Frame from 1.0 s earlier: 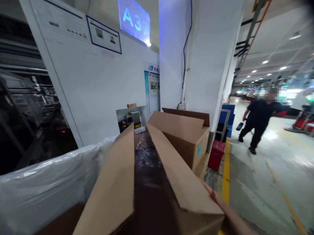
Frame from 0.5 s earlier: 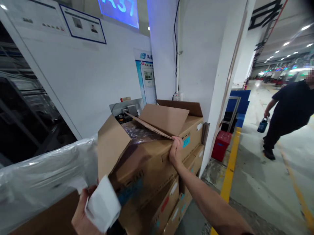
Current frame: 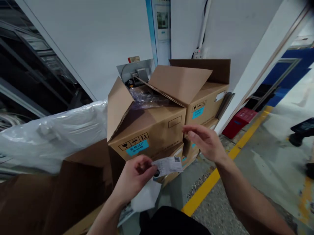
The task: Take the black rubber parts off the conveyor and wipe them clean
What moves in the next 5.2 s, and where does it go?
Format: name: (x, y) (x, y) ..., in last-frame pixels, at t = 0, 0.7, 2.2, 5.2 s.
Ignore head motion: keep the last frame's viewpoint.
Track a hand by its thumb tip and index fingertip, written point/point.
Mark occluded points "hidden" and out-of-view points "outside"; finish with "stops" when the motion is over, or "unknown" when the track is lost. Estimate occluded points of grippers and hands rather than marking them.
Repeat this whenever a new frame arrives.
white printed label: (168, 166) (179, 138) (174, 122) (176, 120)
white backing paper: (146, 196) (172, 162) (176, 145) (159, 230)
left hand: (155, 170)/(150, 172) (174, 141)/(171, 139) (169, 127)/(167, 127) (167, 208)/(161, 213)
right hand: (190, 134)/(184, 128) (190, 134)/(190, 136) (183, 117)/(184, 120) (172, 213)/(168, 202)

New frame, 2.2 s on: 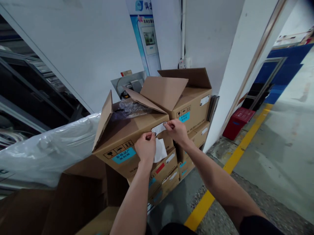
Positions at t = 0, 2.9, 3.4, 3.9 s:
white backing paper: (160, 151) outside outside hidden
left hand: (153, 133)/(152, 134) (157, 216)/(151, 223) outside unknown
right hand: (165, 124)/(168, 126) (157, 221)/(157, 210) unknown

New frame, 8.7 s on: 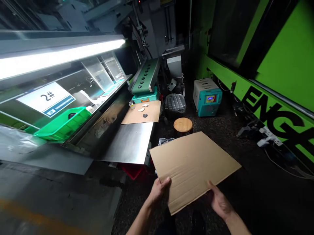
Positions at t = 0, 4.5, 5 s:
flat cardboard sheet: (194, 167) (132, 135) (132, 135)
left hand: (170, 178)/(173, 174) (192, 114)/(191, 116) unknown

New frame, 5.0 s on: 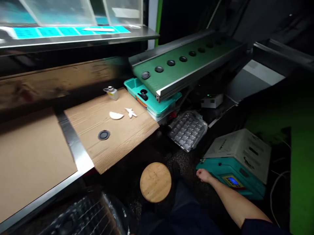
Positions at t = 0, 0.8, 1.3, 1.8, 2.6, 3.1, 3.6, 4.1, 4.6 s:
flat cardboard sheet: (30, 163) (30, 163) (30, 163) (30, 163) (30, 163) (30, 163) (30, 163) (15, 185) (1, 187)
clear plastic tray: (187, 131) (188, 125) (190, 120) (190, 122) (194, 125) (113, 193) hidden hidden hidden
right hand: (195, 171)/(198, 174) (178, 141)/(176, 140) (182, 135)/(181, 136) (185, 135)/(183, 135) (198, 143)/(198, 140) unknown

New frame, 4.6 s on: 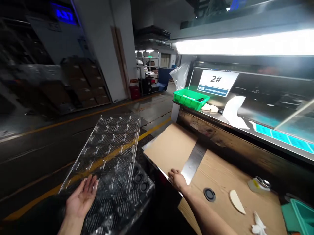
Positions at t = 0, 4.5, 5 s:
flat cardboard sheet: (171, 148) (177, 149) (177, 149)
clear plastic tray: (108, 153) hidden (178, 148)

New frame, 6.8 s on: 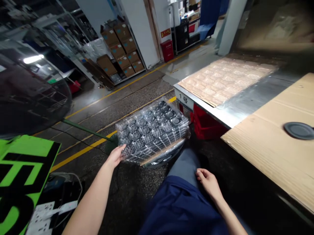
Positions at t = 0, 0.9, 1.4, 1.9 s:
stack of filled plastic trays: (152, 133) (144, 134) stops
left hand: (127, 145)/(126, 145) (142, 166)/(139, 162) stops
right hand: (197, 170)/(196, 170) (158, 148)/(158, 137) stops

